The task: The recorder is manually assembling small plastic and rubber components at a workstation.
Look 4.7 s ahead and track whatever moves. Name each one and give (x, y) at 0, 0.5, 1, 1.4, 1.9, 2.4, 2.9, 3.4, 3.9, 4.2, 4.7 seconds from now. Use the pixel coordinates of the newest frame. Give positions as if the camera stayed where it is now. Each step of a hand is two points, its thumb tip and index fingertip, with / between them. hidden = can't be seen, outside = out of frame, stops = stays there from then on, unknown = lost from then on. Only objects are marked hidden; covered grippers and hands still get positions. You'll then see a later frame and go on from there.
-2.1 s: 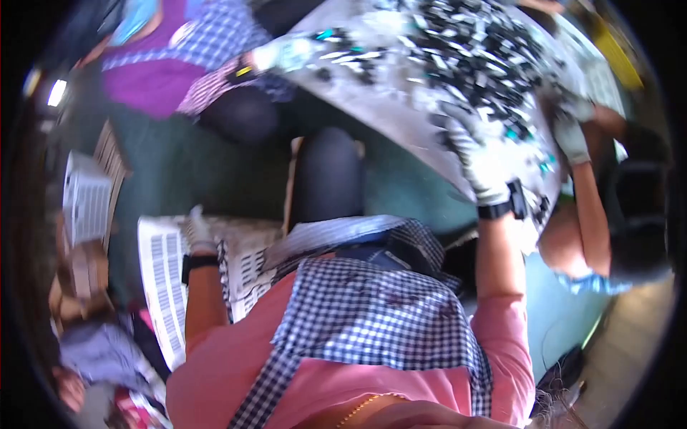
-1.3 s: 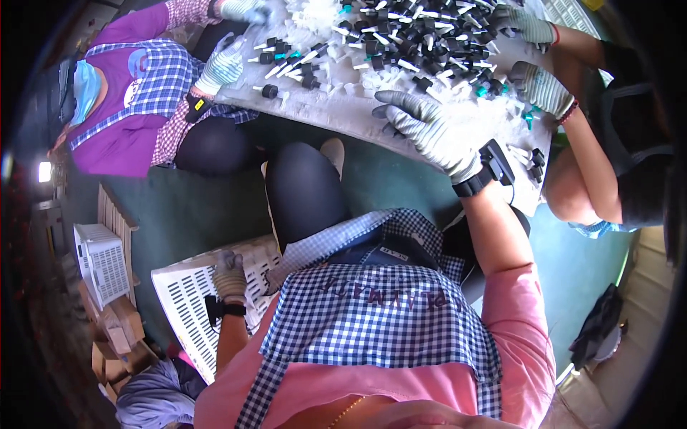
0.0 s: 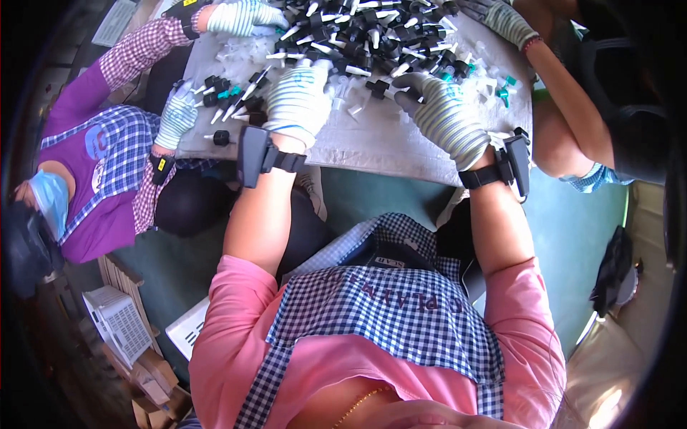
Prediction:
black pump with white stem: (378, 89) (389, 94) (388, 113) (387, 121) (390, 125) (400, 126) (410, 127) (421, 128) (434, 128) (433, 141) (433, 141)
black pump with white stem: hidden hidden (375, 92) (375, 92) (375, 92) (375, 92) (375, 92) (375, 92) (375, 92) (375, 92) (348, 117)
left hand: (330, 87)/(323, 66) (378, 98)/(382, 87) (359, 123)/(360, 99) (366, 127)/(381, 102) (366, 125)/(381, 108) (383, 123)/(387, 110) (378, 129)/(384, 109) (361, 88)/(363, 86) (385, 146)/(386, 126) (342, 130)/(336, 115) (320, 129)/(323, 113)
right hand: (402, 100)/(400, 86) (372, 111)/(376, 71) (379, 126)/(386, 99) (383, 136)/(387, 116) (383, 136)/(385, 117) (353, 158)/(353, 135) (363, 166)/(361, 151) (407, 127)/(408, 105) (426, 115)/(426, 98) (376, 121)/(371, 87) (357, 128)/(355, 108)

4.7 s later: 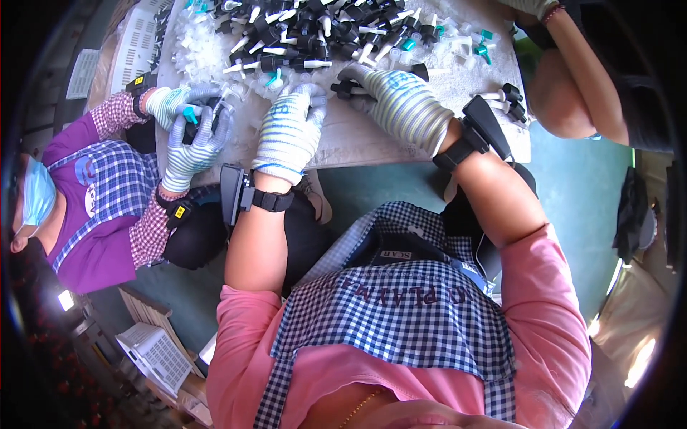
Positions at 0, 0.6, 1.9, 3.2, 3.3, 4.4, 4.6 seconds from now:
black pump with white stem: (420, 73) (420, 73) (414, 33) (425, 29) stops
black pump with white stem: (343, 90) (335, 106) (416, 69) stops
left hand: (319, 110)/(318, 94) (315, 113)/(313, 95) (335, 93)/(338, 75) (286, 91)/(287, 80) (287, 91)/(287, 80) (301, 79)/(311, 72) (300, 77)/(311, 69)
right hand: (355, 98)/(348, 79) (346, 110)/(337, 93) (424, 60)/(419, 33) (328, 94)/(329, 74) (333, 88)/(336, 66) (352, 76)/(358, 71) (349, 78)/(353, 71)

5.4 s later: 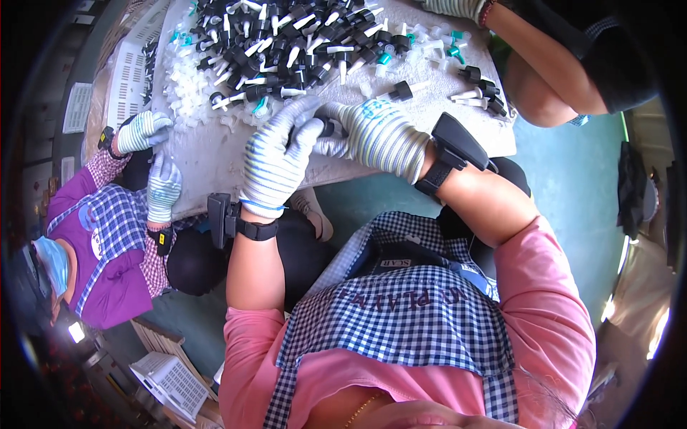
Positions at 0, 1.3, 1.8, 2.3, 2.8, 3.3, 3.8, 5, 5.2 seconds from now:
black pump with white stem: (325, 127) hidden (319, 136) (345, 116) (372, 97) (379, 85) (384, 92) stops
left hand: (317, 122)/(312, 101) (356, 113)/(337, 120) (301, 78)/(343, 110) (342, 125)/(349, 97) (324, 85)/(319, 79) (350, 75)/(343, 63) (350, 76)/(354, 42) (345, 97)/(333, 78) (343, 101)/(333, 81)
right hand: (315, 145)/(325, 114) (327, 164)/(336, 146) (310, 166)/(311, 135) (321, 167)/(323, 133) (369, 119)/(374, 103) (372, 107)/(377, 90) (373, 69)/(373, 59) (358, 61)/(347, 45) (357, 72)/(357, 61)

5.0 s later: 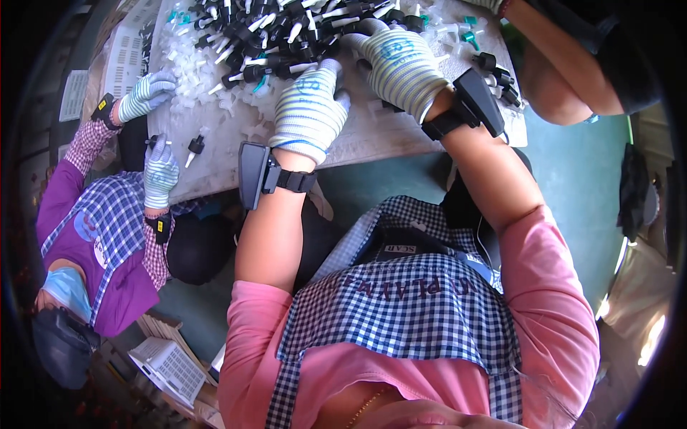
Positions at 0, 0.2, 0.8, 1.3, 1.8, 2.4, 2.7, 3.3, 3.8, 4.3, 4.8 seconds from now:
black pump with white stem: hidden hidden hidden (339, 37) (319, 56) (307, 72) (317, 103) hidden hidden hidden (386, 65)
left hand: (344, 93)/(332, 72) (342, 97)/(332, 75) (330, 78)/(323, 72) (289, 58)/(289, 54) (284, 56)/(282, 51) (281, 63)/(275, 56) (268, 70)/(281, 73) (374, 100)/(346, 97) (381, 104)/(344, 94) (331, 92)/(326, 89) (301, 90)/(290, 81)
right hand: (360, 55)/(349, 38) (358, 66)/(358, 54) (349, 40)/(359, 26) (350, 45)/(359, 37) (333, 62)/(342, 56) (319, 86)/(311, 51) (310, 131)/(304, 99) (331, 156)/(321, 141) (329, 153)/(319, 142) (314, 159)/(306, 135) (374, 76)/(367, 47)

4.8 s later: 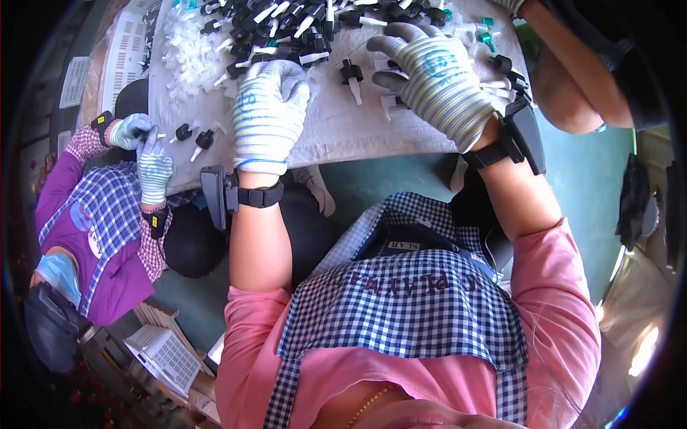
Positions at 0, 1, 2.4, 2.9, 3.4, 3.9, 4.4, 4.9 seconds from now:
black pump with white stem: (350, 73) (335, 63) (320, 127) hidden hidden hidden (372, 63) (379, 42)
black pump with white stem: (292, 59) (292, 59) (292, 59) (292, 59) (292, 59) (292, 59) (300, 63) (307, 66)
left hand: (305, 85)/(294, 75) (298, 66)/(298, 49) (314, 73)/(311, 71) (377, 112)/(358, 92) (407, 118)/(358, 110) (367, 96)/(342, 89) (316, 72)/(307, 46) (327, 75)/(319, 49)
right hand: (381, 74)/(375, 44) (341, 75)/(331, 51) (326, 143)/(314, 116) (331, 151)/(316, 142) (336, 160)/(323, 142) (325, 149)/(315, 124) (370, 76)/(364, 49) (343, 83)/(343, 50)

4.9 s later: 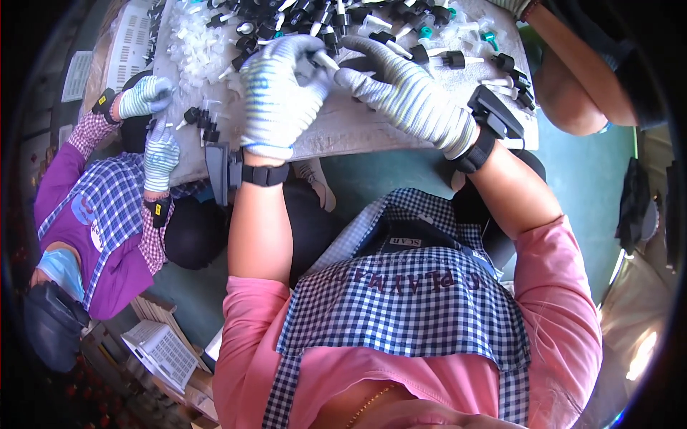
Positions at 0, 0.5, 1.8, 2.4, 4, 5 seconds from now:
black pump with white stem: (309, 62) (338, 81) (343, 83) (340, 79) hidden (349, 108)
left hand: (328, 71)/(321, 45) (312, 82)/(311, 53) (322, 78)/(323, 65) (314, 70)/(299, 63) (406, 98)/(368, 95) (332, 43)/(326, 34)
right hand: (345, 79)/(344, 47) (340, 94)/(336, 78) (347, 93)/(345, 73) (346, 86)/(344, 67) (337, 159)/(323, 145) (341, 112)/(341, 94)

